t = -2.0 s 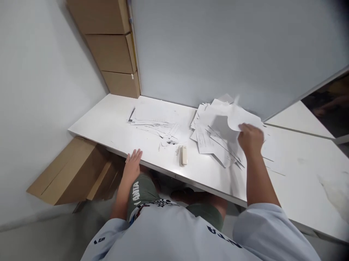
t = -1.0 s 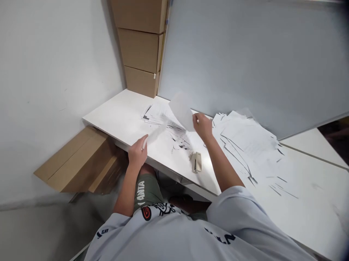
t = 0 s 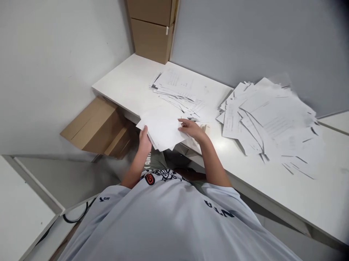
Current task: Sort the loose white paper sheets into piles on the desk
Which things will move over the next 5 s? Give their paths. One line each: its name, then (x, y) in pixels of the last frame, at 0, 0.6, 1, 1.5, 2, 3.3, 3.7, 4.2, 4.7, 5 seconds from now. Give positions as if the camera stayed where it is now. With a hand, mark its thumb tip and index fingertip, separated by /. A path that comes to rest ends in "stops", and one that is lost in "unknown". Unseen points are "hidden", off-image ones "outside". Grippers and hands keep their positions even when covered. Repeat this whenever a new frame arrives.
paper with shaded table: (167, 123) (159, 132) (159, 130) (159, 129) (159, 126) (176, 120) (197, 152) (196, 154) (204, 143) (206, 145)
mostly blank white sheet: (164, 129) (190, 93) (198, 91) stops
left hand: (146, 124)/(149, 121) (155, 132)/(149, 128) (157, 133)/(154, 129) (152, 129)/(157, 126) (156, 128)/(156, 122) (168, 120)/(167, 116) (174, 143)/(170, 132) (172, 150)/(172, 138) (182, 137)/(183, 127) (215, 138)/(216, 126)
right hand: (178, 128)/(176, 122) (200, 97)/(200, 94) (178, 128)/(177, 123) (162, 155)/(164, 138) (182, 138)/(189, 127) (199, 136)/(198, 132) (219, 156)/(221, 150) (216, 157)/(217, 150) (224, 148)/(226, 142) (223, 147)/(226, 141)

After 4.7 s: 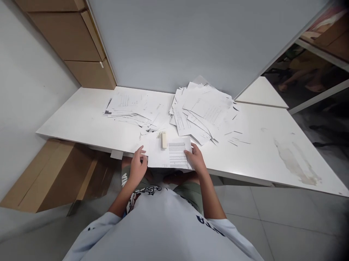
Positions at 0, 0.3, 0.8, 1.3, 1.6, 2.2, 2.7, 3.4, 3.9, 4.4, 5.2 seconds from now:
paper with shaded table: (168, 152) (172, 153) (172, 153) (222, 113) (205, 109) stops
mostly blank white sheet: (151, 108) (151, 108) (151, 108) (151, 108) (151, 108) (153, 107) (152, 109) (148, 109) (148, 111) (149, 117) (149, 119)
sheets with printed grid form: hidden hidden hidden hidden hidden hidden hidden (122, 103) (122, 106) (120, 121) (120, 131)
left hand: (146, 156)/(145, 146) (173, 146)/(170, 134) (173, 145)/(172, 136) (149, 138)/(143, 129) (150, 139)/(145, 130) (151, 139)/(148, 130) (147, 134)/(145, 128) (131, 111)/(129, 106) (120, 108)/(114, 105) (116, 131)/(109, 125) (113, 148)/(109, 141)
right hand: (185, 150)/(186, 144) (185, 150)/(186, 143) (184, 150)/(187, 142) (235, 116)/(245, 110) (213, 109)/(222, 104) (158, 123)/(155, 119) (156, 125)/(154, 119) (157, 123)/(155, 120) (158, 122)/(155, 117) (158, 122)/(155, 117) (166, 121)/(165, 118)

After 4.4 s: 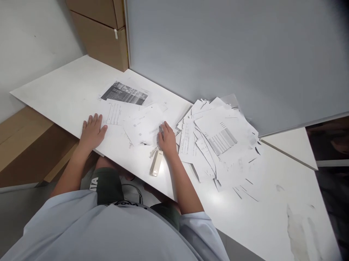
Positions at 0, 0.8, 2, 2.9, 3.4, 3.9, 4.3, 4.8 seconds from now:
hole-punched white sheet: hidden hidden (120, 148) (111, 174) (195, 206) (217, 203) stops
white sheet with faint lines: hidden (83, 137) (89, 139) (90, 145) (98, 135) (97, 136) (103, 127) (98, 132)
sheets with printed grid form: (116, 114) (107, 130) (105, 131) hidden hidden hidden (87, 155) (87, 155)
left hand: (106, 126)/(101, 115) (94, 146)/(92, 135) (105, 153)/(107, 139) (89, 192)/(98, 179) (114, 147)/(113, 131) (104, 148)/(113, 139) (85, 132)/(94, 121) (108, 144)/(107, 127)
right hand: (160, 133)/(159, 125) (169, 138)/(170, 133) (172, 208)/(172, 200) (126, 190)/(119, 179) (208, 232)/(211, 219) (214, 230)/(212, 217) (213, 228)/(213, 215) (215, 226)/(214, 215)

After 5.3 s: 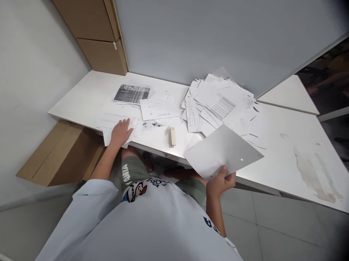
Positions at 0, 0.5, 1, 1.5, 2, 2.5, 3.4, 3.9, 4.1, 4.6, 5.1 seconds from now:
hole-punched white sheet: (222, 152) (202, 160) hidden hidden hidden hidden hidden hidden hidden hidden hidden
white sheet with faint lines: (120, 125) (160, 120) (213, 166) (210, 158) (205, 155) stops
left hand: (132, 129)/(128, 119) (162, 139)/(170, 129) (218, 193)/(229, 184) (194, 164)/(197, 153) (153, 144)/(162, 136) (154, 143)/(162, 135) stops
right hand: (225, 167)/(224, 163) (201, 168)/(207, 163) unknown

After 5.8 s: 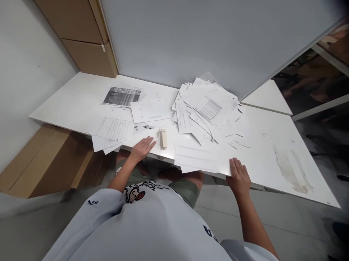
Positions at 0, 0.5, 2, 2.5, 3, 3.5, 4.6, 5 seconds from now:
white sheet with faint lines: (196, 158) (196, 158) (202, 160) (228, 140) (204, 148) (207, 151) (172, 161) (172, 151)
left hand: (149, 147)/(156, 142) (149, 148)/(156, 142) (191, 157)/(195, 157) (195, 153)/(204, 153) (180, 149)/(181, 140) (179, 157)/(180, 150) (160, 158)/(164, 149) (168, 147)/(172, 136)
right hand: (231, 175)/(232, 159) (231, 175)/(232, 159) (215, 169)/(220, 158) (233, 160)/(241, 148) (216, 152)/(219, 144) (218, 160)/(221, 158) (186, 164)/(187, 161) (186, 155)/(186, 152)

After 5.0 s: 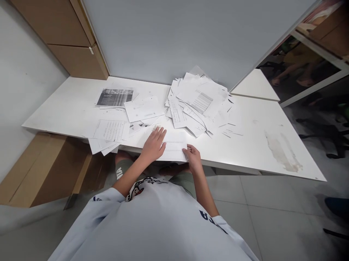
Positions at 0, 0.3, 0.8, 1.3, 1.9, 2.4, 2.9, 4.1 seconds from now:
white sheet with faint lines: (169, 146) (165, 146) (200, 144) (206, 97) (202, 98) stops
left hand: (165, 143)/(167, 131) (168, 137)/(170, 128) (172, 142)/(173, 128) (134, 174)/(131, 167) (127, 160)/(122, 155) (123, 153)/(119, 153) (125, 163)/(119, 156) (135, 163)/(137, 164)
right hand: (182, 149)/(183, 146) (183, 146)/(183, 143) (216, 141)/(217, 138) (214, 106)/(212, 102) (185, 177)/(191, 174) (200, 165)/(203, 168) (193, 173)/(202, 168) (169, 192)/(171, 196)

